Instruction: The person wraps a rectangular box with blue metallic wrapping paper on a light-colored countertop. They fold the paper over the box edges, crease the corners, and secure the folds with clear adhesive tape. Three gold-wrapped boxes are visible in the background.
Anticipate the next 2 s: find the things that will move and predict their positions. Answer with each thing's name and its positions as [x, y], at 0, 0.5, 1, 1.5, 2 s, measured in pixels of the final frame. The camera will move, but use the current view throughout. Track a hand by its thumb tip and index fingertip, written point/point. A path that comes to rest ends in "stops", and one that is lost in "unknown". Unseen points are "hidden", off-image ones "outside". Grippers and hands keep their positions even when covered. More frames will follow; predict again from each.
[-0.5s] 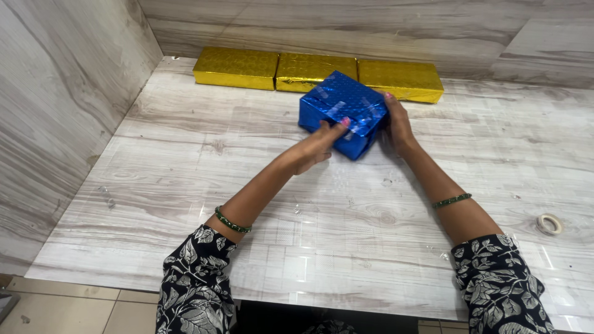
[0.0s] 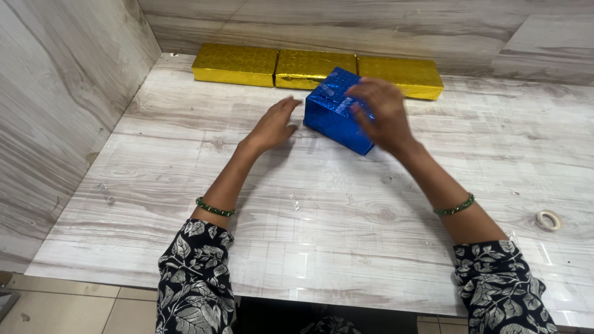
blue wrapped box: [343, 109] [366, 107] stops
left hand: [299, 129]/[301, 100] [308, 132]/[322, 97] [295, 148]/[305, 121] stops
right hand: [352, 108]/[351, 95] [326, 152]/[323, 141] [311, 148]/[313, 144] [314, 142]/[316, 140] [315, 148]/[316, 144]

